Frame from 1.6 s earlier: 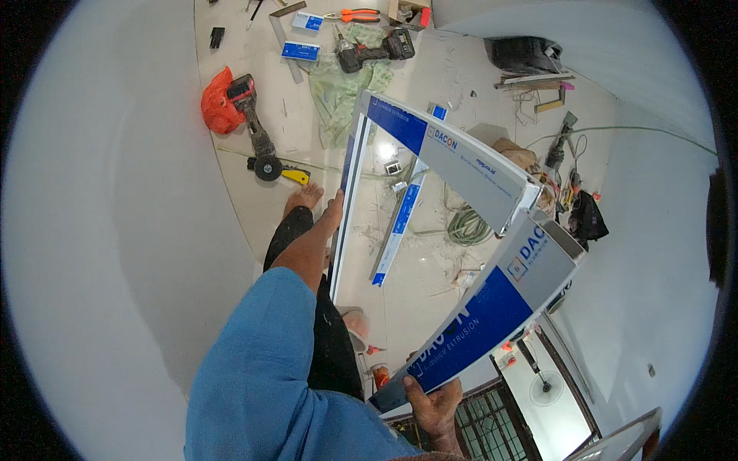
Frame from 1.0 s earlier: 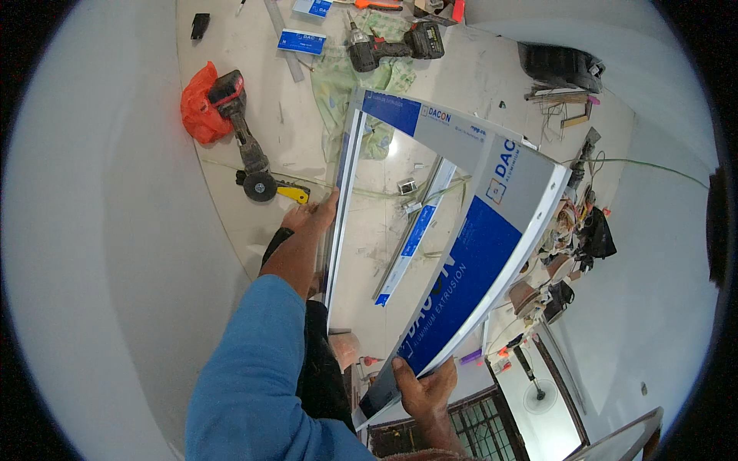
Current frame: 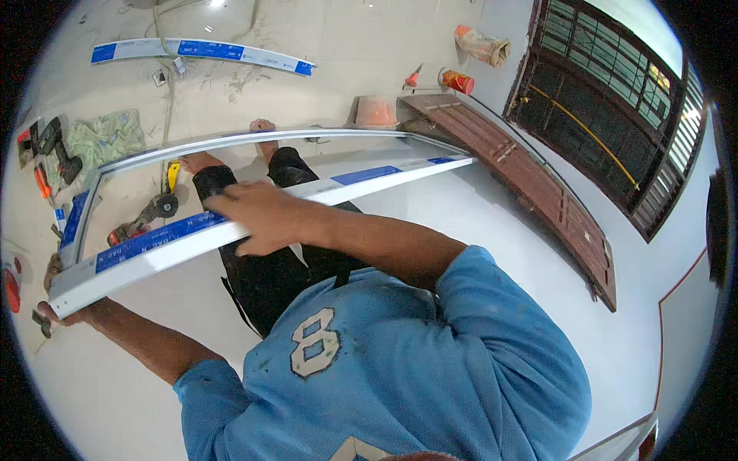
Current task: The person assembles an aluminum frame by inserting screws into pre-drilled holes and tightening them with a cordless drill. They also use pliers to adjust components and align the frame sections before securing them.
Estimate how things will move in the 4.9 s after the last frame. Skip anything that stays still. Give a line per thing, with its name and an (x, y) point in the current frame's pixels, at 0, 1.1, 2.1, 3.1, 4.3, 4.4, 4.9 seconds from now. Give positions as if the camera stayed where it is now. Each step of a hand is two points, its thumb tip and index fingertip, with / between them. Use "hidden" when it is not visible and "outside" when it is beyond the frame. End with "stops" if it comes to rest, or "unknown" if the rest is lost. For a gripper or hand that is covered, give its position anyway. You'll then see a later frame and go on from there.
white aluminum frame with blue film: (219, 233) (252, 244) (213, 258) (165, 185) (129, 191) (129, 190) (122, 191)
left hand: (46, 313)/(45, 260) (49, 285)/(53, 262) (67, 312)/(72, 274) (39, 261)/(53, 214) (33, 247)/(49, 195) stops
right hand: (244, 249)/(217, 207) (290, 246)/(275, 221) (303, 238)/(287, 215) (287, 171)/(278, 153) (211, 182)/(204, 168) stops

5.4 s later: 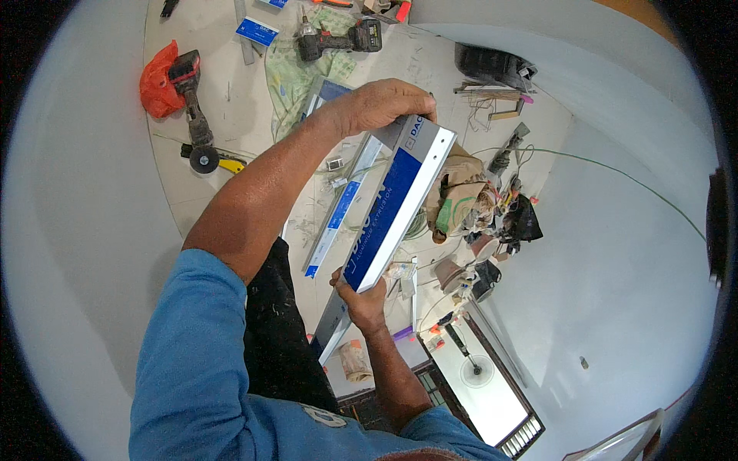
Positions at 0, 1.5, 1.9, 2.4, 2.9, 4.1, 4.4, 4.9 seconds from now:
white aluminum frame with blue film: (386, 219) (364, 178) (374, 176) (371, 179) (360, 161) (361, 198) (342, 197) (347, 201)
left hand: (434, 97)/(431, 127) (408, 75)/(390, 128) (410, 74)/(393, 135) (401, 81)/(390, 135) (387, 57)/(390, 116) (344, 97)/(341, 118) (342, 96)/(345, 114) (354, 97)/(356, 117)
right hand: (338, 282)/(337, 274) (322, 226)/(344, 199) (330, 217)/(354, 188) (322, 218)/(357, 180) (312, 208)/(378, 148) (389, 195)/(355, 179) (329, 87)/(307, 102) (325, 82)/(304, 94)

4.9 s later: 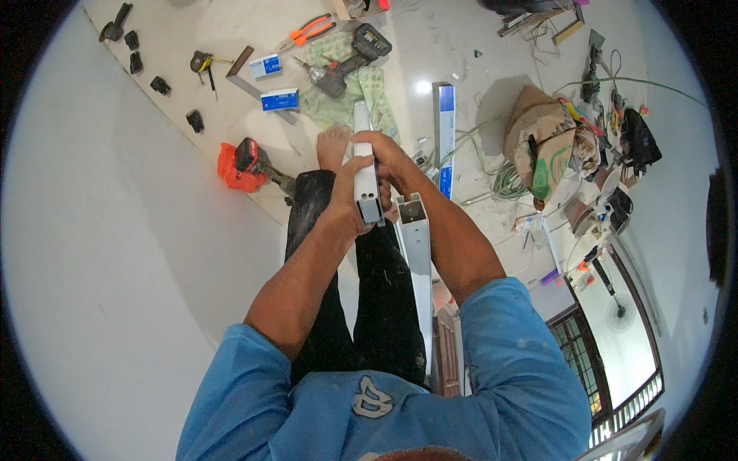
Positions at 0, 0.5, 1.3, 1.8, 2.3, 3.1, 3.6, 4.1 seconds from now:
white aluminum frame with blue film: (409, 233) (417, 238) (421, 225) (429, 209) (427, 211) (428, 211) (433, 207) (440, 205)
left hand: (370, 153)/(381, 170) (389, 148)/(404, 164) (395, 155)/(412, 169) (403, 145)/(414, 149) (400, 148)/(412, 153) (400, 150)/(416, 153) (401, 149)/(407, 151) (413, 170)/(423, 160)
right hand: (353, 127)/(346, 139) (394, 265)/(419, 225) (399, 242)/(425, 210) (400, 229)/(429, 205) (396, 231)/(422, 210) (399, 225)/(423, 211) (406, 219)/(428, 207) (413, 217)/(435, 201)

